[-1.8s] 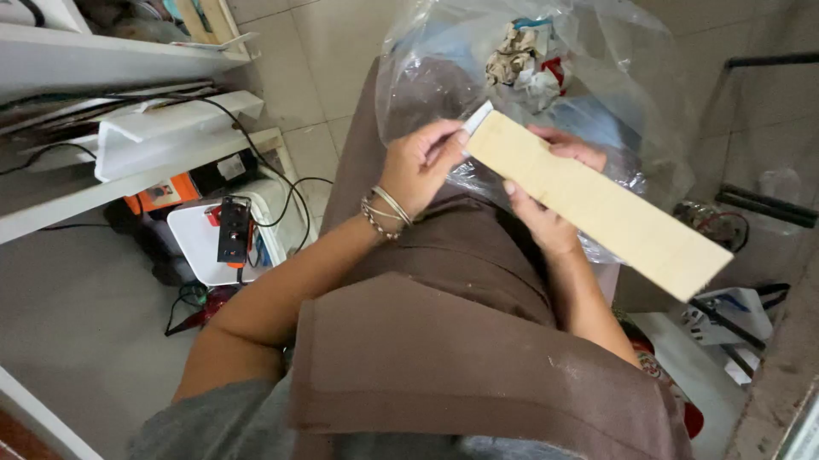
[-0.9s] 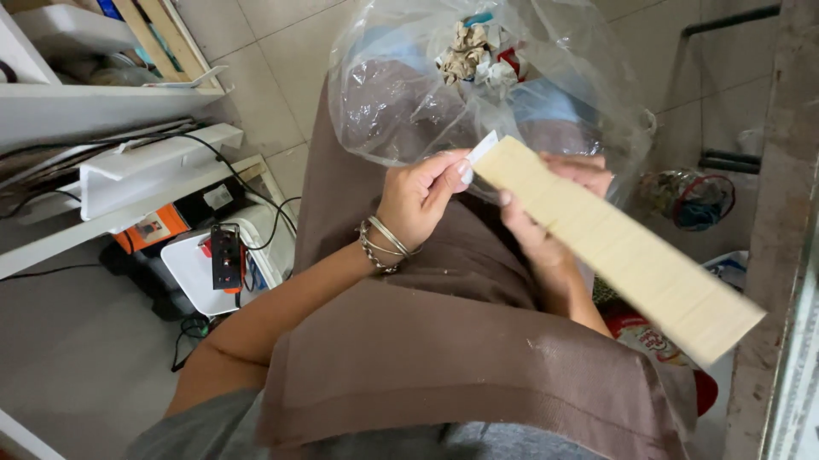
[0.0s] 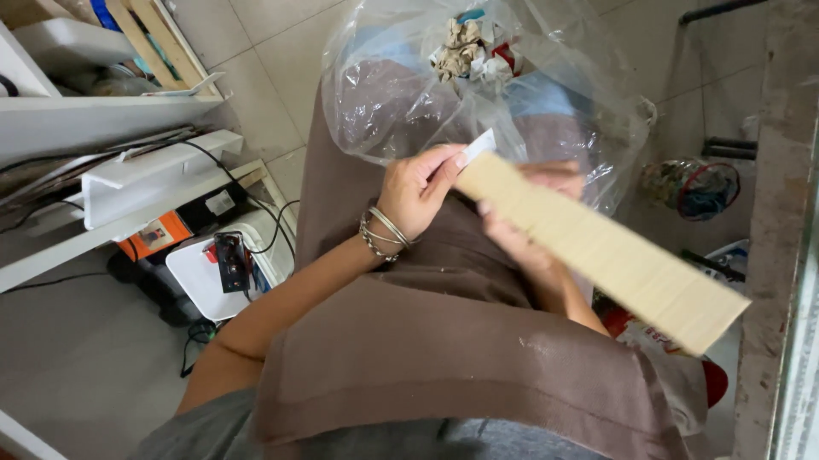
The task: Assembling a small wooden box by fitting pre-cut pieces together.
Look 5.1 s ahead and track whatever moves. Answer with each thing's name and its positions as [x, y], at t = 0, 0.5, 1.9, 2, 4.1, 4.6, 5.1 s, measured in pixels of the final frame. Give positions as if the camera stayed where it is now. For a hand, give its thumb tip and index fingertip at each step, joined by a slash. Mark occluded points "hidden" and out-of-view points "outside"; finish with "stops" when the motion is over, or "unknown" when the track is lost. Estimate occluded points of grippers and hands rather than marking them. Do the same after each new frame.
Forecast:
light plywood strip: [599, 249] [599, 249] [503, 104] [485, 106] [485, 117] [478, 113] [457, 117]
small white sandpaper piece: [477, 148] [476, 149] [388, 108] [386, 107] [382, 114] [383, 113] [377, 98]
left hand: [458, 160]/[466, 149] [457, 160]/[467, 151] [376, 106]/[381, 94] [378, 111]/[379, 93] [381, 131]/[376, 100] stops
right hand: [573, 184]/[569, 162] [505, 206]/[537, 191] [421, 107]/[448, 87] [409, 107]/[434, 88] [419, 114]/[429, 100] [400, 118]/[427, 97] [384, 123]/[410, 101]

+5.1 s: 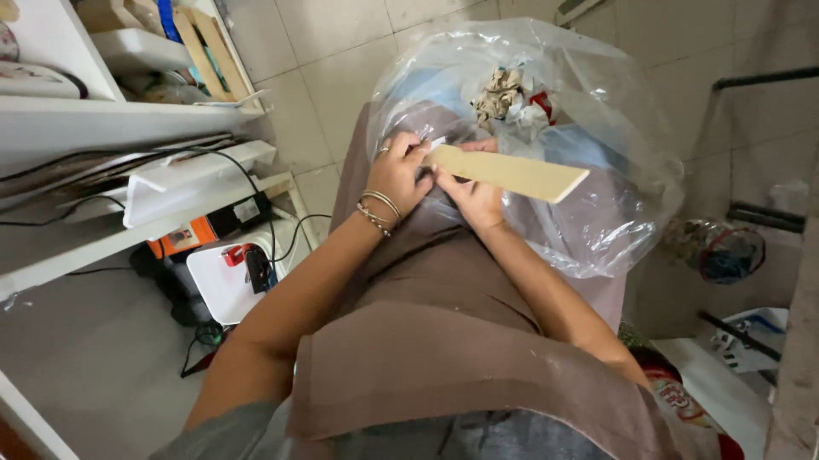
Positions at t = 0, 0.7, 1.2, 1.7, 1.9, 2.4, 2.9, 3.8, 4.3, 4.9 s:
light plywood strip: [508, 172] [502, 171] [504, 168] [506, 156] [497, 159] [483, 168] [522, 172] [514, 179] [523, 168] [527, 159]
small white sandpaper piece: [433, 146] [434, 152] [435, 157] [435, 157] hidden hidden hidden [435, 161] [443, 160] [444, 157]
left hand: [432, 176]/[432, 146] outside/[245, 327] outside/[761, 277] outside [737, 442]/outside [723, 366]/[803, 231] [463, 144]/[466, 126] [435, 151]/[436, 151] stops
right hand: [437, 170]/[464, 152] [440, 178]/[465, 156] [424, 185]/[449, 162] [477, 191]/[503, 171] [481, 175]/[508, 154] [444, 135]/[477, 107] [446, 177]/[477, 150] [445, 179]/[467, 159] [450, 172]/[481, 152] [452, 172]/[479, 153]

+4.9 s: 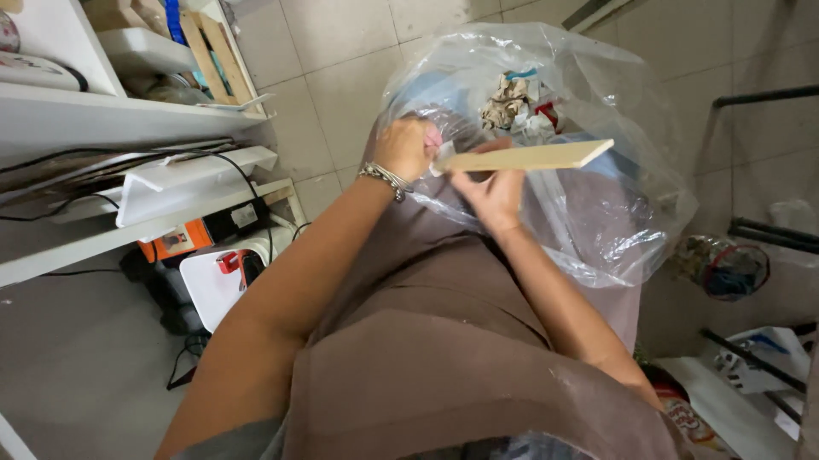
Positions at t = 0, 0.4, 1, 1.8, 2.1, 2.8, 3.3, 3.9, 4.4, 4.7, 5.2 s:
light plywood strip: [527, 157] [514, 177] [573, 181] [661, 260] [668, 265] outside outside outside outside outside outside
small white sandpaper piece: [443, 157] [442, 160] [445, 161] [454, 166] [451, 168] outside outside outside outside outside outside
left hand: [432, 149]/[438, 148] [438, 150]/[443, 149] [435, 153]/[438, 148] [448, 176]/[453, 148] [448, 178]/[447, 151] outside outside outside outside outside outside
right hand: [451, 170]/[479, 151] [432, 180]/[455, 168] [493, 176]/[522, 145] [562, 268]/[611, 217] [568, 272]/[616, 221] outside outside outside outside outside outside

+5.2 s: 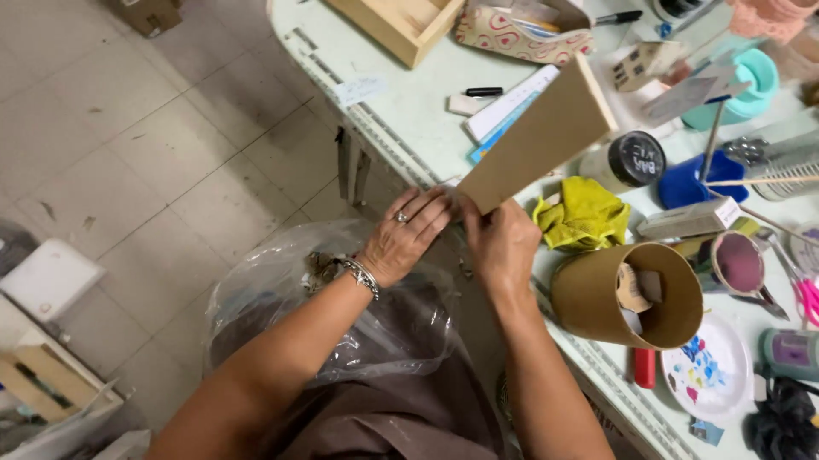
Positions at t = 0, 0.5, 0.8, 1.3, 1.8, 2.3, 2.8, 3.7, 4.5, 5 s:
light plywood strip: [540, 135] [537, 153] [514, 109] [506, 116] [545, 122] [532, 146] [528, 166] [523, 169] [508, 140] [519, 157]
small white sandpaper piece: [452, 189] [450, 193] hidden hidden hidden [436, 187] [439, 187] [437, 189] [434, 187] [431, 185]
left hand: [446, 229]/[454, 211] [452, 213]/[448, 217] [443, 215]/[441, 218] [448, 214]/[443, 220] [442, 212]/[447, 212] stops
right hand: [465, 203]/[486, 214] [463, 205]/[482, 221] [454, 184]/[472, 195] [455, 188]/[473, 200] [451, 191]/[474, 215] [446, 198]/[469, 223] [445, 199]/[473, 237] [446, 203]/[472, 235] [445, 191]/[466, 214] [444, 196]/[470, 226]

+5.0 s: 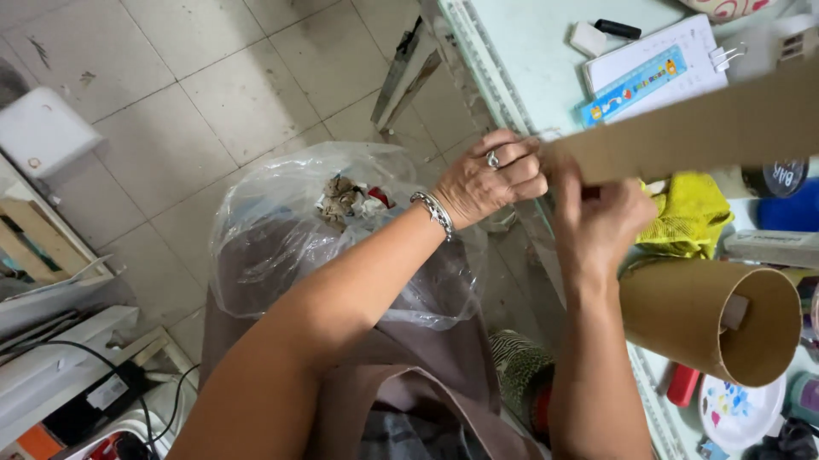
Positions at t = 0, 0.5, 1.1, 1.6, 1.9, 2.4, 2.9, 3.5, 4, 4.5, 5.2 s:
light plywood strip: [685, 132] [702, 144] [716, 255] [693, 315] [638, 314] [550, 305] [807, 202] [748, 120] [734, 94] [726, 119] [708, 71]
small white sandpaper piece: [544, 138] [548, 141] [555, 158] [555, 158] [555, 158] [555, 158] [555, 150] [555, 141] [544, 142] [549, 144] hidden
left hand: [549, 170]/[550, 176] [547, 168]/[550, 172] [485, 216]/[508, 200] [508, 345]/[498, 330] [463, 330]/[464, 333] [408, 283]/[413, 280] outside [533, 212]/[560, 174] [525, 189]/[547, 175] stops
right hand: [560, 156]/[577, 199] [567, 171]/[581, 212] [584, 265]/[570, 262] [539, 308]/[521, 305] [536, 332]/[539, 316] [651, 361]/[655, 306] [627, 274]/[631, 279] [583, 181]/[601, 181] [564, 171]/[581, 183] [574, 184]/[588, 201] [559, 150]/[577, 164]

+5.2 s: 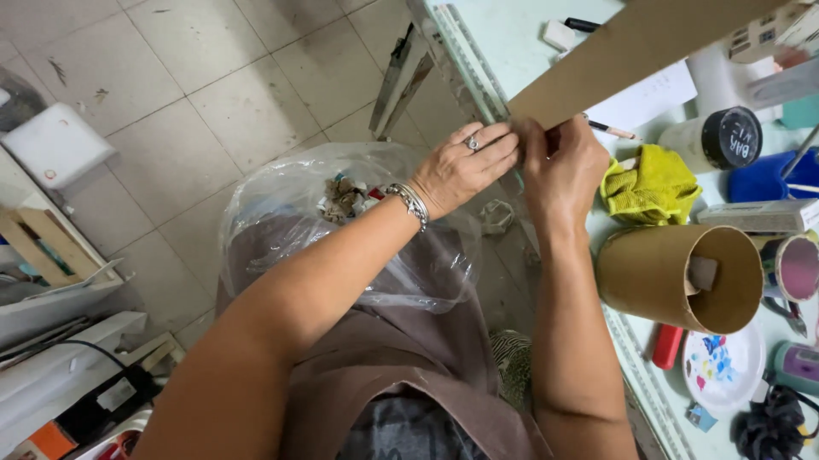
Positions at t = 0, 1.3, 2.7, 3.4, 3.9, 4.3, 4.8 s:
light plywood strip: [646, 49] [661, 104] [648, 62] [661, 94] stops
right hand: [530, 126]/[546, 137] [546, 157]/[560, 171] [537, 135]/[552, 143] [545, 155]/[558, 170] stops

